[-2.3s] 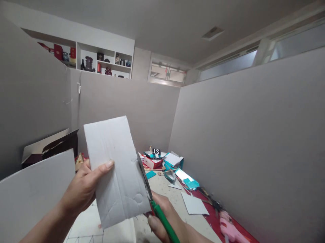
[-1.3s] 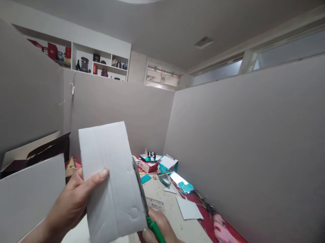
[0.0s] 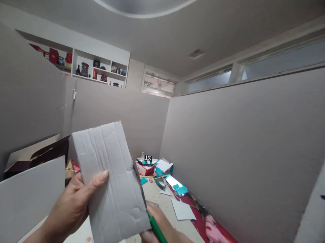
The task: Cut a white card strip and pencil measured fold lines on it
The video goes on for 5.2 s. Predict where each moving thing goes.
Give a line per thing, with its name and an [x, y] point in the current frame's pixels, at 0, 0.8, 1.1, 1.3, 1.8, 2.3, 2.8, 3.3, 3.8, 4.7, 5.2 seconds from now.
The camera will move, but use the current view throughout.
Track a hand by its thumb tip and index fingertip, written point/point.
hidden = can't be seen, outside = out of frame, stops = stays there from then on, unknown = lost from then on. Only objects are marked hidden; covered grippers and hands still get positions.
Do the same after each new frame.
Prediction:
white card strip: [111, 181] [113, 183] [114, 183] [115, 184] [112, 183] [106, 173] [123, 190] [141, 167] [142, 166] [143, 156] [119, 182]
green and orange scissors: [149, 215] [148, 213] [150, 215] [150, 215] [142, 208] [138, 204] [143, 196] stops
left hand: [110, 172]/[110, 162] [112, 171]/[111, 159] [114, 171]/[114, 163] [113, 171]/[113, 160] [113, 173]/[113, 166] [107, 164]/[105, 162] [125, 177]/[125, 177] [129, 181]/[131, 181] [122, 178]/[121, 180] [109, 158]/[115, 157] [121, 183]/[123, 174]
right hand: [137, 232]/[130, 220] [137, 226]/[139, 225] [136, 229]/[136, 225] [140, 234]/[140, 223] unknown

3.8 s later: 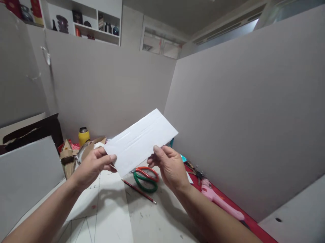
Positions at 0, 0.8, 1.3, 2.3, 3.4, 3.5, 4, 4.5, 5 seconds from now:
white card strip: [141, 142] [142, 130] [115, 160] [100, 146] [88, 147] [89, 148] [91, 149] stops
left hand: [118, 156]/[118, 158] [99, 136]/[108, 134] [117, 162]/[120, 151] [99, 144]/[103, 135] [86, 145]/[89, 130] [86, 146]/[90, 132] [91, 146]/[91, 130] stops
right hand: [155, 146]/[153, 156] [152, 141]/[154, 148] [140, 157]/[137, 160] unknown

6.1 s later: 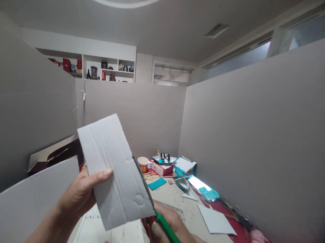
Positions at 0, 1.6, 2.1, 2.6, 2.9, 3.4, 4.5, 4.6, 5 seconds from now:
white card strip: [115, 171] [125, 183] [134, 200] [129, 205] [126, 201] [127, 194] outside stops
green and orange scissors: [156, 214] [160, 199] stops
red pencil: [145, 220] [145, 220] [145, 220] [145, 220] [145, 218] [156, 190] [139, 221] [144, 223] [155, 226]
left hand: [113, 168]/[115, 154] [123, 168]/[126, 171] [132, 193]/[136, 186] [129, 189]/[129, 189] [125, 186]/[127, 183] [125, 186]/[128, 178] [129, 181]/[128, 181] [127, 192]/[126, 191] outside/[131, 222]
right hand: [154, 224]/[146, 226] [157, 188]/[153, 186] unknown

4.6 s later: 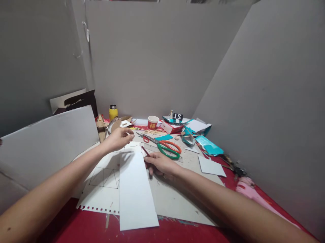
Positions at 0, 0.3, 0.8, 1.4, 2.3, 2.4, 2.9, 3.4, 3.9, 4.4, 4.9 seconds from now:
red pencil: [148, 155] [156, 157] [171, 162] stops
clear plastic ruler: [161, 152] [161, 152] [161, 152] [158, 155] [149, 162] [141, 169] [142, 174] [145, 178] [144, 181] [145, 184] [145, 184]
left hand: [135, 136]/[135, 136] [141, 166]/[137, 155] [147, 185]/[144, 165] [146, 204]/[156, 194] [135, 153]/[142, 162] [139, 156]/[143, 166] [144, 164]/[142, 179] [133, 156]/[134, 161] [136, 161]/[138, 163] stops
right hand: [143, 158]/[146, 163] [166, 150]/[169, 154] [169, 152]/[166, 153] [157, 149]/[154, 148] [155, 172]/[144, 168] [155, 182]/[140, 175] [142, 159]/[148, 169] [142, 161]/[146, 160] [143, 165]/[146, 160] [144, 166]/[147, 150] [144, 165]/[145, 152]

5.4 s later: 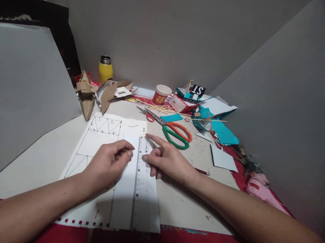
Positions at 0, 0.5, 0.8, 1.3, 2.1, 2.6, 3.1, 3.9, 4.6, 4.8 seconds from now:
white card strip: [136, 182] [136, 182] [136, 182] [138, 176] [128, 178] [129, 177] [128, 182] [131, 181] [162, 102] [140, 127]
clear plastic ruler: [142, 182] [143, 182] [147, 174] [159, 177] [184, 164] [183, 164] [179, 162] [180, 166] [203, 196] [203, 196]
left hand: [133, 153]/[135, 156] [124, 145]/[125, 137] [125, 145]/[124, 137] [128, 145]/[123, 132] [125, 148]/[125, 136] [128, 149]/[125, 137] [130, 149]/[126, 140] [133, 144]/[129, 137] [130, 140]/[133, 132] [137, 144]/[142, 139]
right hand: [143, 156]/[146, 135] [142, 156]/[144, 135] [142, 157]/[144, 134] [153, 145]/[152, 127] [162, 132]/[154, 131] [160, 136]/[152, 134] [159, 137]/[151, 134] [160, 138]/[153, 137] [172, 128]/[168, 122] [156, 165]/[146, 154]

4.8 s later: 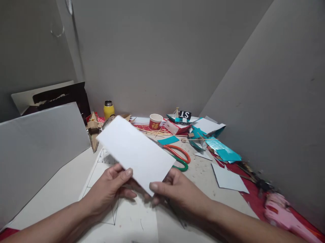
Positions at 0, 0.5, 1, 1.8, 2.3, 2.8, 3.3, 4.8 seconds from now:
white card strip: [136, 155] [132, 165] [135, 171] [142, 187] [140, 193] [139, 193] [134, 190] [133, 204]
clear plastic ruler: [178, 216] [178, 216] [178, 216] [178, 216] [178, 216] [178, 216] [178, 216] [160, 161]
left hand: [134, 169]/[140, 165] [131, 168]/[137, 163] [133, 170]/[138, 163] [140, 186]/[149, 178] [139, 184]/[151, 179] [138, 182]/[147, 178] [134, 175]/[140, 170] [134, 182]/[128, 161]
right hand: [149, 186]/[144, 178] [151, 188]/[150, 189] [149, 185]/[156, 196] [158, 160]/[159, 169] [162, 164]/[164, 177] [161, 162]/[161, 172] [162, 166]/[162, 176] [162, 153]/[161, 153]

